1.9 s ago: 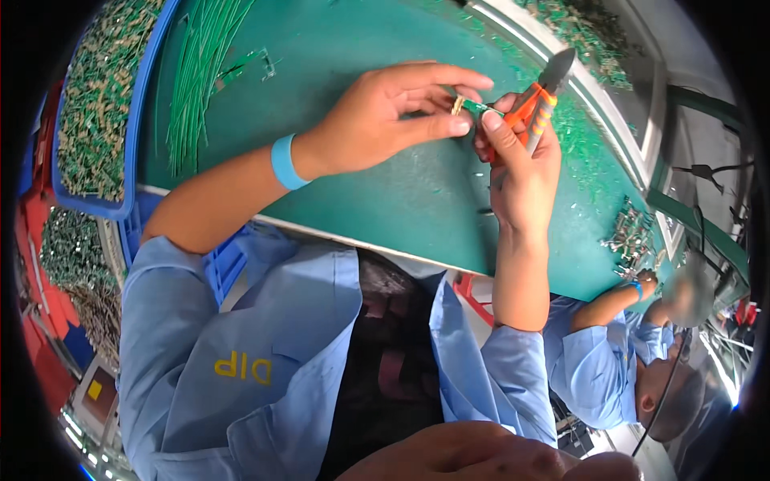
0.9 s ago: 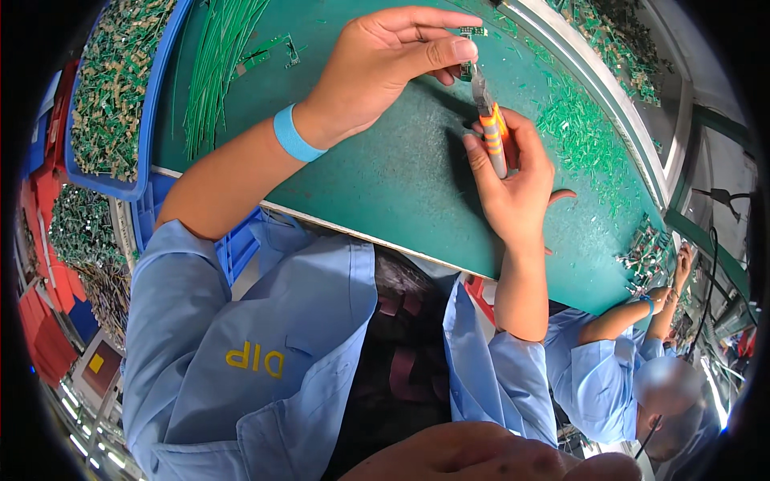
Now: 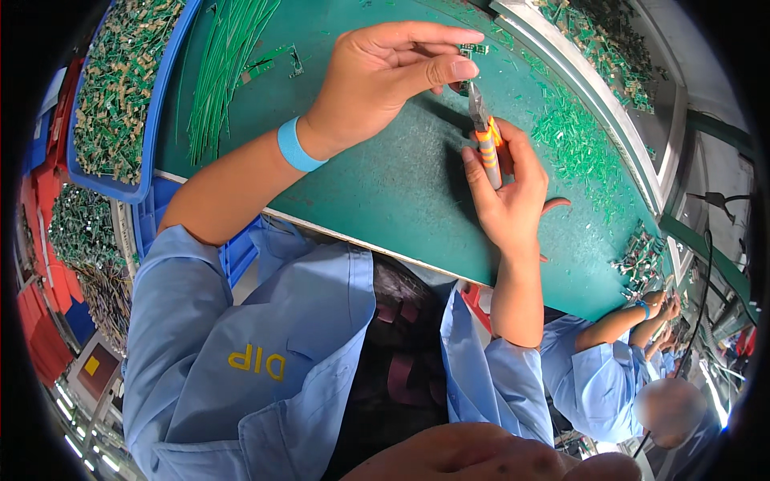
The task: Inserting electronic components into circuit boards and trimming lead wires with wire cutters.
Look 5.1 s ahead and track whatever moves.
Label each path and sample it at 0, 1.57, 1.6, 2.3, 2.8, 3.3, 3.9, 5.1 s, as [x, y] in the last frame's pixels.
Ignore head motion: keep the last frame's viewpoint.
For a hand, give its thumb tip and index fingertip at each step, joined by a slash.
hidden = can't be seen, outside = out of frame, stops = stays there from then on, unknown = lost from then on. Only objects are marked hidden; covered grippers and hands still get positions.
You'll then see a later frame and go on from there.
orange and grey wire cutters: [485, 135] [498, 134] [498, 135] [536, 156] [649, 180] [672, 114] [674, 115] [458, 97]
small green circuit board piece: [468, 63] [484, 88] [484, 88] [471, 111] hidden hidden hidden hidden
large green circuit board panel with wires: hidden hidden hidden hidden hidden hidden [699, 360] [619, 237]
left hand: [465, 73]/[477, 36] [468, 102]/[492, 64] [468, 102]/[491, 64] [460, 124]/[477, 94] [461, 131]/[483, 106] [460, 139]/[482, 124] [461, 145]/[484, 131] [435, 44]/[460, 71]
right hand: [468, 159]/[484, 128] [480, 157]/[495, 125] [480, 157]/[494, 126] [466, 149]/[485, 135] [574, 144]/[590, 135] [638, 106]/[649, 108] [644, 106]/[657, 114] [614, 211]/[636, 236]

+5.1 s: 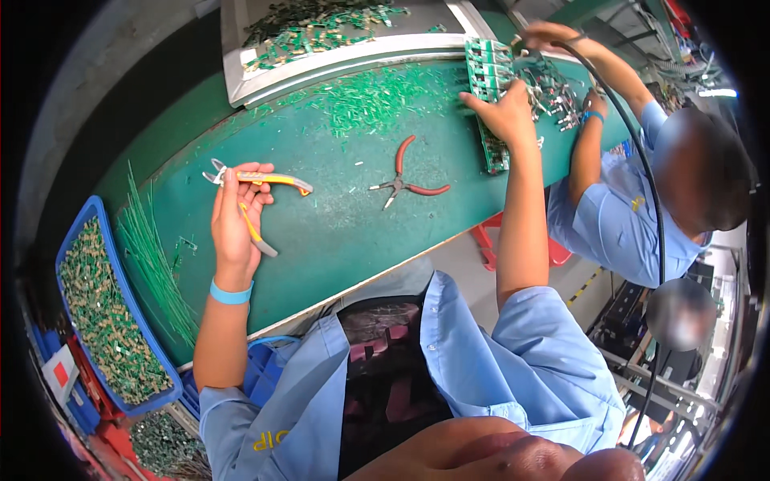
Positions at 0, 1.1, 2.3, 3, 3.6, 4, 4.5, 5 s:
orange and grey wire cutters: [250, 188] [257, 209] [456, 146] [394, 168] stops
red-handled needle-nose pliers: [403, 180] [403, 180] [403, 180] [403, 167] [323, 119] [308, 123] stops
large green circuit board panel with wires: [491, 106] [282, 204] [294, 215] stops
left hand: [225, 170]/[256, 163] [204, 209]/[243, 186] [301, 209]/[279, 156] [287, 167]/[275, 135] [283, 164]/[278, 144] [285, 163]/[280, 146] unknown
right hand: [468, 97]/[510, 88] [289, 271]/[281, 233] [449, 170]/[464, 148] [424, 191]/[424, 168] [339, 112]/[367, 123] [326, 113]/[360, 124] [324, 116]/[362, 127] [326, 116]/[367, 124]

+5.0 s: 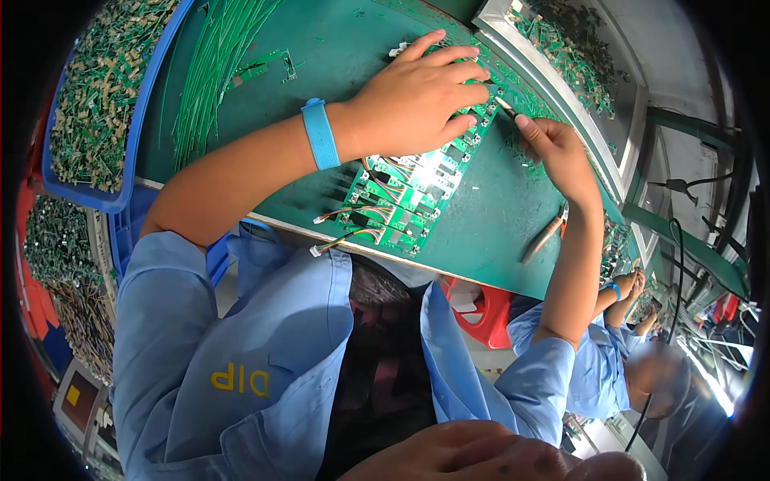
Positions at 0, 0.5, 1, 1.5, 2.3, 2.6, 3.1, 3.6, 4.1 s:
red-handled needle-nose pliers: [521, 123] [516, 112] [505, 151] [506, 151] [513, 165] [493, 188] [483, 183] [470, 222] [470, 218]
left hand: [466, 113]/[475, 97] [468, 115]/[476, 98] [471, 115]/[481, 97] [471, 112]/[483, 91] [469, 120]/[482, 90] [448, 146]/[480, 96] unknown
right hand: [518, 118]/[531, 157] [519, 115]/[532, 151] [502, 151]/[504, 186] [504, 151]/[509, 186] [508, 167]/[509, 197] [493, 188]/[490, 215] [485, 190]/[502, 219] [472, 223]/[475, 249] [468, 222]/[477, 250]

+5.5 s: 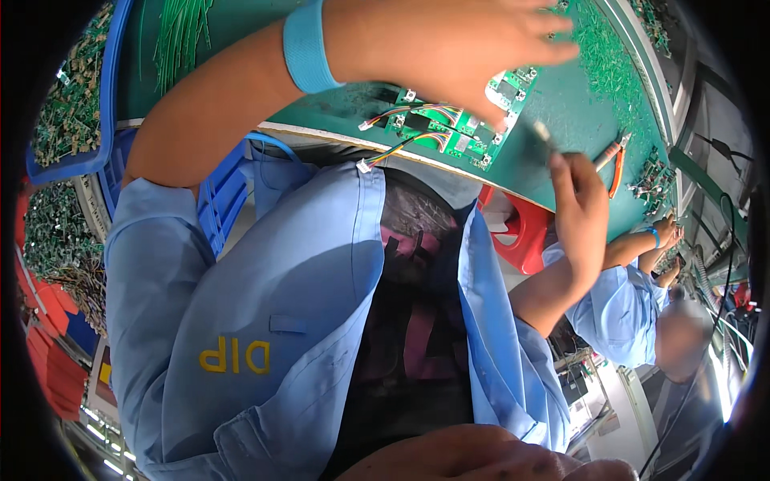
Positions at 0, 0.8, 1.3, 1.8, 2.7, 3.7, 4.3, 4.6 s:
red-handled needle-nose pliers: [556, 152] [577, 115] [577, 115] [598, 120] [604, 47] [592, 63] [585, 53] [579, 104]
left hand: [496, 92]/[553, 45] [525, 35]/outside [523, 42]/[553, 3] [522, 32]/outside [525, 39]/outside [523, 41]/[545, 1] [523, 51]/[540, 25] [523, 56]/[545, 19]
right hand: [538, 165]/[542, 179] [510, 93]/[514, 122] [557, 107]/[563, 108] [570, 130]/[585, 108] [608, 36]/[586, 56] [597, 62]/[581, 86] [595, 65]/[594, 95] [589, 99]/[573, 121]

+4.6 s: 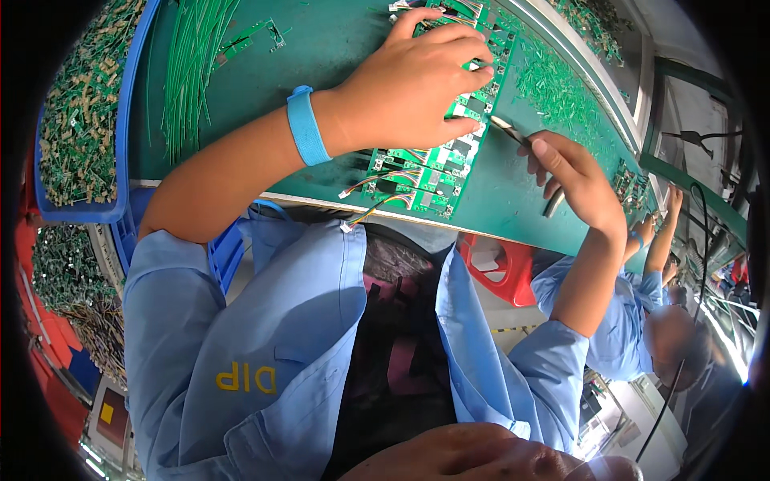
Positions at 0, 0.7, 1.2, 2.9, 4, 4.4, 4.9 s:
red-handled needle-nose pliers: [527, 144] [526, 167] [501, 183] [542, 171] stops
long thin green edge strip: hidden hidden hidden hidden [487, 124] [556, 147] hidden
small green board offcuts: hidden hidden hidden [510, 48] [496, 38] hidden hidden
left hand: [472, 110]/[489, 70] [469, 127]/[492, 74] [461, 144]/[491, 79] [472, 93]/[490, 47] [502, 61]/[502, 44] outside [402, 92]/[410, 74]
right hand: [538, 135]/[529, 159] [532, 168]/[526, 184] [504, 195]/[508, 202] [519, 63]/[511, 72] [500, 86]/[497, 72] [577, 131]/[574, 118] [549, 98]/[530, 88]

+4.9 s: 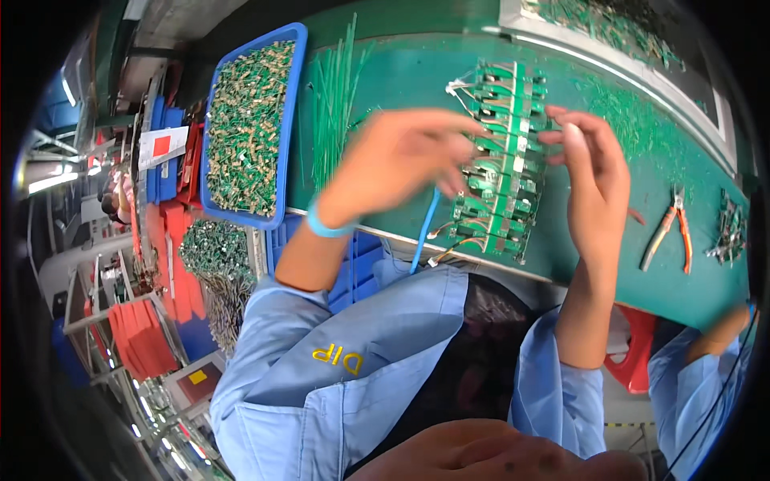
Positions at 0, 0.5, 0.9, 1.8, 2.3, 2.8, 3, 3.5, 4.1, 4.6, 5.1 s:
bunch of small green board offcuts: hidden [547, 123] [552, 138] [563, 174] [589, 177] [558, 202] [545, 213] [570, 241] [558, 221] hidden hidden
left hand: [454, 155]/[465, 139] [441, 178]/[445, 122] [514, 218]/[521, 143] [499, 265]/[526, 180] unknown
right hand: [574, 127]/[564, 124] [548, 123]/[556, 140] [545, 126]/[553, 134] [539, 169]/[547, 189] [582, 167]/[578, 181] [541, 201]/[546, 207] [529, 209]/[537, 214] [530, 240]/[539, 240] [544, 230]/[548, 233] [656, 13]/[662, 24] [657, 257]/[691, 222]

